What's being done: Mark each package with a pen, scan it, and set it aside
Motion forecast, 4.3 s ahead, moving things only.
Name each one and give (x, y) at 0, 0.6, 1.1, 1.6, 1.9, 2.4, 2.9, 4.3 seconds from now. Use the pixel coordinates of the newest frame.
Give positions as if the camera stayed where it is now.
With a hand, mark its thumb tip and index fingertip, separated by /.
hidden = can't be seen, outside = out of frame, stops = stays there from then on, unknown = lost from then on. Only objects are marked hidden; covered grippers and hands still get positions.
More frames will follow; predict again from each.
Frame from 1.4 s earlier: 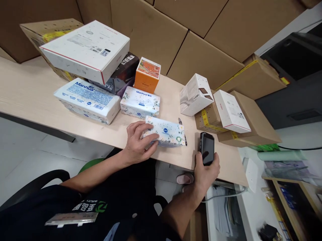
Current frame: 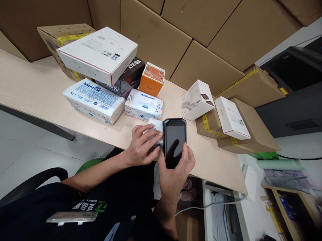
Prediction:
floral tissue pack: (157, 127) (157, 127) (157, 128) (162, 132) (168, 135) (168, 133) (173, 134) (180, 98)
floral tissue pack: (144, 105) (144, 105) (144, 105) (144, 105) (144, 105) (144, 105) (144, 105) (148, 112)
black handheld scanner: (175, 143) (175, 143) (175, 143) (184, 144) (207, 153) (207, 154) (209, 157) (209, 157)
left hand: (157, 146)/(164, 135) (157, 146)/(165, 135) (157, 146)/(163, 134) (157, 146)/(163, 137) (157, 146)/(162, 138) (155, 143)/(161, 136) (152, 141)/(155, 130) (147, 137)/(148, 129)
right hand: (162, 151)/(185, 142) (163, 152)/(184, 142) (162, 151)/(185, 142) (172, 153)/(197, 146) (196, 157)/(219, 155) (197, 154)/(214, 152) (180, 146)/(186, 130) (154, 125)/(162, 103)

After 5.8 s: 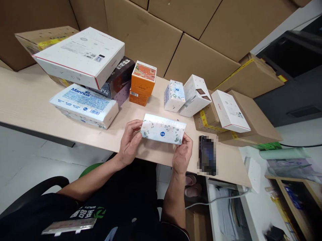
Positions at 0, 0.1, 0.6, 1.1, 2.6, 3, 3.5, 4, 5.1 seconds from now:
black pen: (181, 133) (181, 133) (181, 133) hidden (211, 140) (187, 129) (187, 128) (200, 135) (177, 148)
left hand: (140, 134)/(144, 124) (139, 134)/(143, 127) (138, 131)/(141, 126) (133, 133)/(135, 121) (148, 139)/(153, 133) (151, 140)/(155, 132) stops
right hand: (185, 144)/(181, 133) (185, 144)/(182, 136) (186, 143)/(178, 138) (178, 145)/(185, 137) (201, 135)/(202, 135) (175, 124)/(173, 126) (171, 123)/(169, 126) (191, 126)/(188, 127) (196, 153)/(215, 153)

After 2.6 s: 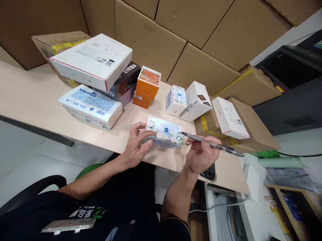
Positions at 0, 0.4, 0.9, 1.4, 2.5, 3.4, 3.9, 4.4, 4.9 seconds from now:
floral tissue pack: (165, 132) (161, 131) (160, 132) (163, 131) (166, 133) (156, 128) (156, 128) (156, 128) (164, 133)
black handheld scanner: (210, 169) (210, 169) (210, 169) (210, 169) (206, 156) (173, 141) (173, 141) (173, 141) (188, 144)
black pen: (212, 145) (188, 133) (188, 132) (201, 140) (183, 137) stops
left hand: (151, 141)/(155, 135) (153, 142)/(158, 135) (153, 142)/(158, 135) (153, 142)/(157, 135) (154, 144)/(159, 135) (155, 147)/(161, 131) (157, 147)/(163, 132) (157, 148)/(162, 131) (157, 149)/(161, 130)
right hand: (202, 139)/(203, 139) (178, 127)/(175, 130) (174, 126)/(171, 129) (193, 130)/(190, 132) (196, 158)/(215, 158) (162, 150)/(185, 140) (163, 150)/(186, 138) (163, 150)/(186, 139) (177, 152)/(204, 146)

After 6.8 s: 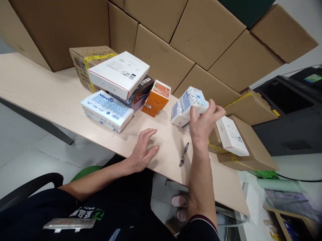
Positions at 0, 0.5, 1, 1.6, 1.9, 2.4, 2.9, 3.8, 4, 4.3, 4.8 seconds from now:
black pen: (184, 155) (184, 155) (184, 155) (184, 155) (184, 155) (184, 155) (184, 155) (184, 155) (184, 155) (186, 152) (208, 158)
small orange box: (159, 94) (160, 93) (168, 137) (165, 138) (169, 139) (168, 141) (167, 144) (169, 144) (169, 141) stops
left hand: (157, 146)/(157, 130) (154, 143)/(153, 129) (160, 149)/(162, 132) (163, 154)/(168, 139) (162, 153)/(166, 136) (163, 153)/(163, 135) (153, 154)/(162, 138) (160, 146)/(162, 135) (160, 147)/(164, 138) (162, 152)/(168, 146) (161, 151)/(170, 145)
right hand: (190, 107)/(206, 99) (152, 92)/(160, 89) unknown

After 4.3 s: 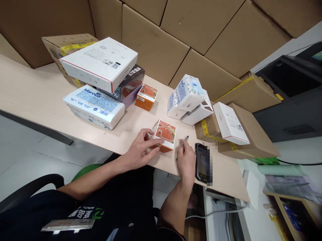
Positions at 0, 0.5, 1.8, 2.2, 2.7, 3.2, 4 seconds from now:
black handheld scanner: (203, 163) (203, 163) (203, 163) (203, 163) (203, 163) (203, 160) (172, 141)
black pen: (182, 145) (202, 152) (187, 134) (194, 145) hidden hidden hidden
small orange box: (164, 135) (165, 135) (164, 134) (165, 134) (165, 135) (165, 135) (158, 131)
right hand: (182, 146)/(181, 139) (201, 143)/(198, 141) (173, 131)/(172, 134) (190, 140)/(190, 132) (181, 144)/(180, 133) (194, 162)/(211, 163) (162, 150)/(183, 141)

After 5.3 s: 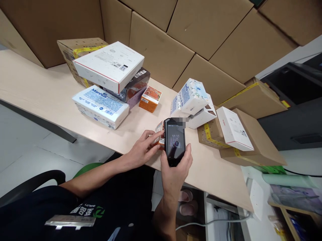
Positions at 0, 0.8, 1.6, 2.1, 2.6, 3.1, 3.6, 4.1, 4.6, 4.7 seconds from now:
black handheld scanner: (175, 141) (203, 161) (207, 173) stops
black pen: hidden (173, 157) (173, 157) (173, 157) (173, 157) (173, 157) (173, 157) (173, 157) (192, 148) (200, 152)
small orange box: (160, 132) (168, 137) (167, 137) (164, 129) (165, 108) stops
small orange box: (150, 99) (150, 99) (152, 98) (141, 126) (148, 129) (164, 134) (169, 136) (172, 137) (171, 138) (169, 139)
left hand: (158, 146)/(164, 132) (158, 148)/(164, 134) (158, 109)/(157, 99) (145, 133)/(143, 124) (152, 144)/(149, 131) (160, 151)/(166, 136) (162, 152)/(164, 135) (161, 151)/(167, 138) (165, 149)/(170, 140) (164, 152)/(168, 142)
right hand: (165, 151)/(189, 143) (193, 162)/(218, 163) (157, 145)/(174, 135) (162, 136)/(170, 124) (170, 112)/(172, 112) (176, 143)/(175, 134) (181, 145)/(178, 138) (185, 149)/(185, 144) (191, 150)/(188, 144) (195, 151)/(198, 145)

